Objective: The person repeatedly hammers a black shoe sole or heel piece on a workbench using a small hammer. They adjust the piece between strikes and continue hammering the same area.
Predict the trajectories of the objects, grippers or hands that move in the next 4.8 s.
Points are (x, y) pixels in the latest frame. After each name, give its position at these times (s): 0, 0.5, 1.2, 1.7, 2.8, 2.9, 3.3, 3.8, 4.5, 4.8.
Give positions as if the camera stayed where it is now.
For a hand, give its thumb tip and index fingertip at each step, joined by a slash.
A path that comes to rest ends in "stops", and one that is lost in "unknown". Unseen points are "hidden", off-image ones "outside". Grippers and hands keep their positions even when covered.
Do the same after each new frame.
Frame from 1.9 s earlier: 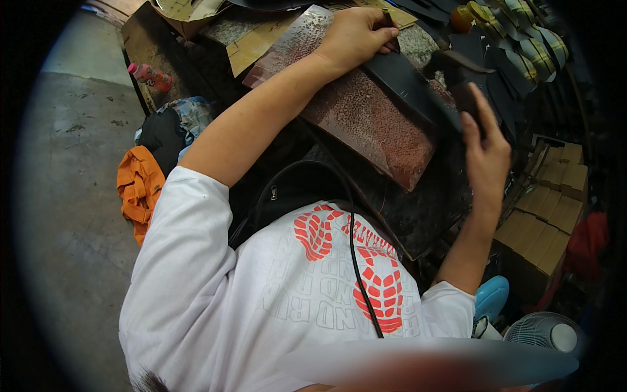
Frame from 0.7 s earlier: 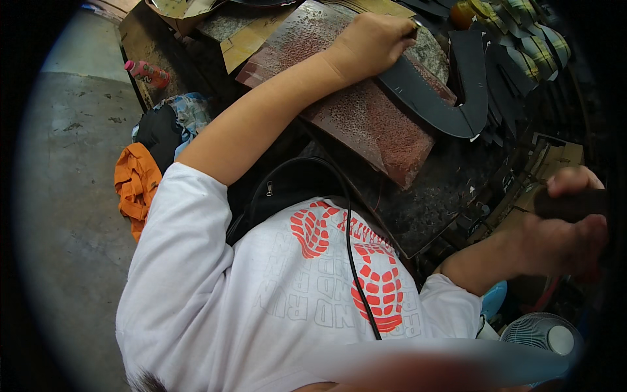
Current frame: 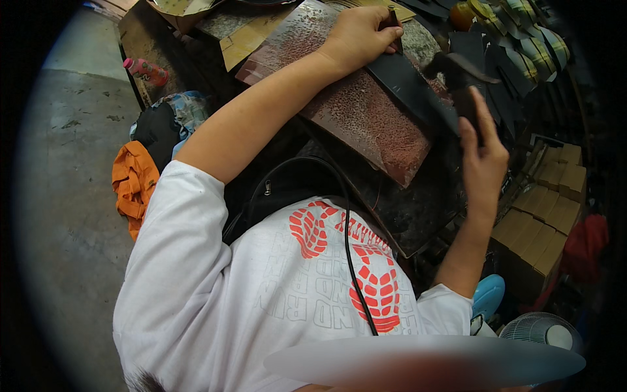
claw hammer with dark handle: (462, 98) (470, 97) (566, 218) (455, 108) (456, 108) (456, 108) (571, 231) (454, 107) (462, 108) (457, 110)
small metal punch tool: (396, 27) (406, 27) (418, 40) (398, 29) (399, 29) (398, 28) (415, 37) (401, 30) (406, 31) (392, 22)
black U-shaped shoe piece: (429, 105) (436, 112) (446, 121) (430, 112) (434, 115) (434, 115) (450, 115) (433, 115) stops
left hand: (395, 28)/(391, 30) (407, 35)/(407, 30) (414, 46)/(413, 41) (398, 29)/(397, 34) (401, 33)/(397, 34) (399, 30)/(396, 32) (416, 43)/(413, 35) (401, 31)/(399, 35) (408, 40)/(406, 38) (400, 21)/(402, 27)
right hand: (467, 127)/(480, 99) (463, 122)/(480, 96) (572, 173)/(548, 126) (452, 135)/(469, 108) (455, 133)/(471, 108) (456, 137)/(471, 112) (603, 204)/(567, 152) (452, 134)/(470, 106) (456, 136)/(477, 108) (452, 135)/(470, 106)

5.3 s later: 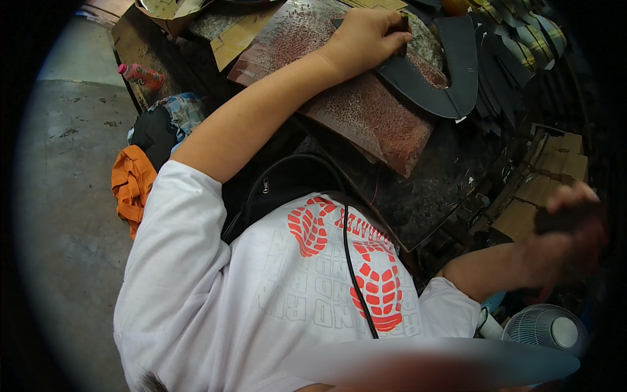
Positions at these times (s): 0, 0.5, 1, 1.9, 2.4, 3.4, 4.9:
claw hammer with dark handle: (570, 218) (459, 106) (486, 107) (457, 106) (552, 213) (557, 223) (461, 117)
black U-shaped shoe piece: (447, 103) (435, 102) (446, 100) (433, 100) (445, 97) (444, 95) (433, 97)
right hand: (606, 204)/(594, 151) (453, 134)/(471, 105) (483, 137)/(497, 116) (455, 130)/(476, 99) (576, 192)/(573, 155) (581, 218)/(573, 172) (454, 143)/(474, 112)

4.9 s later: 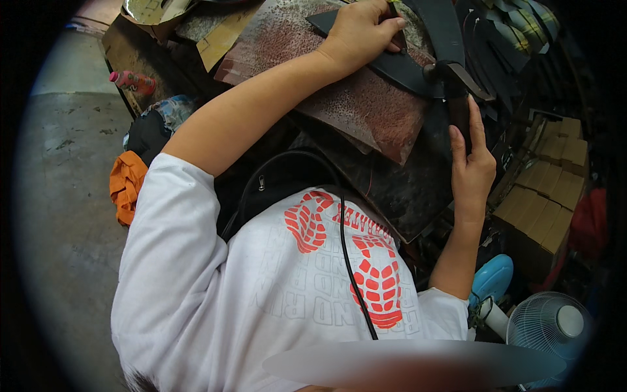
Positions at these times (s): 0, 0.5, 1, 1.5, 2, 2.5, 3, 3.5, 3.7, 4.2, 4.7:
claw hammer with dark handle: (457, 104) (568, 232) (454, 108) (453, 94) (450, 92) (456, 89) (467, 81) (449, 87) (453, 85) (451, 77) (473, 69)
small metal punch tool: (398, 24) (421, 34) (387, 12) (388, 11) (389, 9) (390, 14) (410, 16) (379, 4) (383, 6) (383, 11) (416, 23)
black U-shaped shoe piece: (427, 85) (439, 82) (419, 80) (413, 67) (408, 64) (411, 62) (418, 63) (406, 56) (405, 54) (406, 56) (421, 54)
left hand: (402, 25)/(395, 26) (417, 43)/(415, 35) (384, 2)/outside outside (394, 15)/(393, 18) (391, 16)/(387, 17) (406, 29)/(405, 20) (383, 1)/(386, 3) (382, 4)/(384, 5) (387, 11)/(382, 13) (410, 31)/(410, 20)
right hand: (450, 131)/(470, 99) (582, 229)/(585, 181) (450, 135)/(470, 108) (451, 121)/(467, 93) (446, 117)/(465, 88) (465, 117)/(482, 88) (459, 111)/(478, 83) (446, 114)/(464, 85) (453, 112)/(468, 82) (454, 105)/(466, 75) (474, 102)/(482, 75)

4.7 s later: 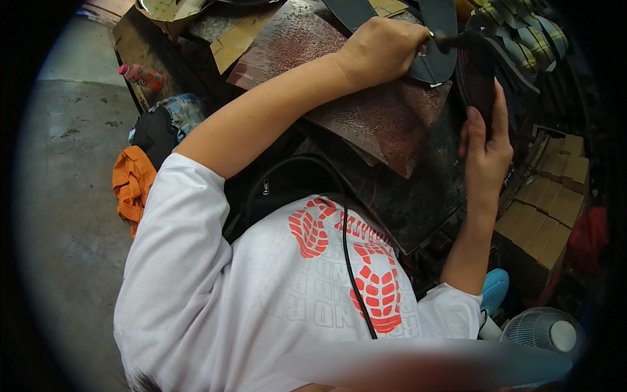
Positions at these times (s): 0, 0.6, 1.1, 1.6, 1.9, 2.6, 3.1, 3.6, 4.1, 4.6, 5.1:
claw hammer with dark handle: (479, 86) (459, 93) (478, 92) (464, 98) (575, 246) (456, 105) (571, 240) (562, 198) (486, 110) (459, 123) (458, 123)
small metal punch tool: (426, 38) (402, 27) (426, 34) (406, 28) (411, 31) (411, 29) (432, 35) (431, 37) (418, 37) (418, 34) (415, 41)
black U-shaped shoe piece: (429, 69) (415, 71) (430, 70) (416, 71) (428, 70) (415, 72) (430, 72) (429, 70) (422, 80) (417, 80) (416, 83)
left hand: (420, 45)/(421, 34) (404, 27)/(400, 31) (422, 44)/(420, 36) (407, 28)/(401, 33) (414, 30)/(409, 31) (412, 29)/(408, 32) (429, 43)/(430, 36) (433, 48)/(432, 40) (422, 38)/(413, 39) (421, 37)/(420, 38) (421, 46)/(418, 42)
right hand: (478, 119)/(488, 93) (465, 121)/(482, 93) (468, 124)/(486, 94) (470, 136)/(483, 111) unknown

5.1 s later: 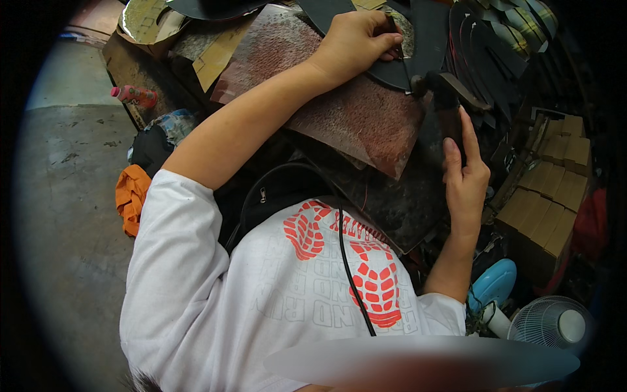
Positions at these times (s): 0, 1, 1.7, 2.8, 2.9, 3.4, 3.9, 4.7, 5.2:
claw hammer with dark handle: (448, 115) (480, 103) (442, 101) (447, 110) (449, 112) (448, 93) (424, 91) (424, 93) (558, 157)
small metal punch tool: (395, 34) (421, 43) (402, 30) (372, 17) (367, 13) hidden hidden (349, 18) (379, 21)
black U-shaped shoe piece: (402, 77) (418, 76) (399, 75) (401, 69) (401, 66) (362, 58) (354, 49) (364, 56) (383, 60)
left hand: (401, 39)/(398, 35) (418, 55)/(417, 46) (412, 36)/(400, 32) (382, 31)/(384, 35) (374, 19)/(373, 21) (355, 2)/(355, 8) outside (352, 19)/(353, 21) (379, 31)/(374, 24)
right hand: (449, 147)/(461, 120) (467, 132)/(484, 103) (440, 126)/(457, 93) (446, 132)/(459, 103) (450, 136)/(462, 107) (449, 121)/(463, 85) (422, 118)/(438, 84) (420, 121)/(441, 82) (564, 163)/(540, 119)

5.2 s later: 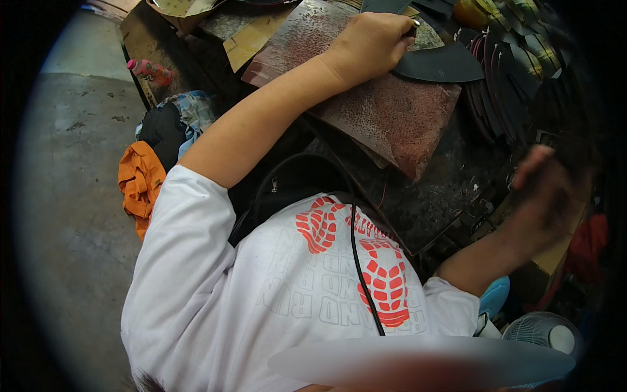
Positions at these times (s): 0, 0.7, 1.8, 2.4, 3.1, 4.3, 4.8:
claw hammer with dark handle: (563, 162) (450, 94) (454, 104) (457, 98) (571, 172) (570, 201) (464, 100)
small metal punch tool: (410, 29) hidden (397, 14) (394, 22) (409, 24) (419, 30) (398, 24)
black U-shaped shoe piece: (409, 66) (383, 48) (401, 48) (401, 59) (413, 65) (417, 67) (403, 62)
left hand: (409, 39)/(405, 32) outside (394, 26)/(386, 26) (395, 26)/(392, 28) (410, 36)/(408, 26) (419, 39)/(415, 29) (400, 23)/(396, 29)
right hand: (569, 165)/(550, 131) (446, 120)/(465, 88) (446, 129)/(467, 97) (451, 124)/(470, 95) (588, 158)/(563, 109) (590, 195)/(566, 141) (460, 126)/(476, 96)

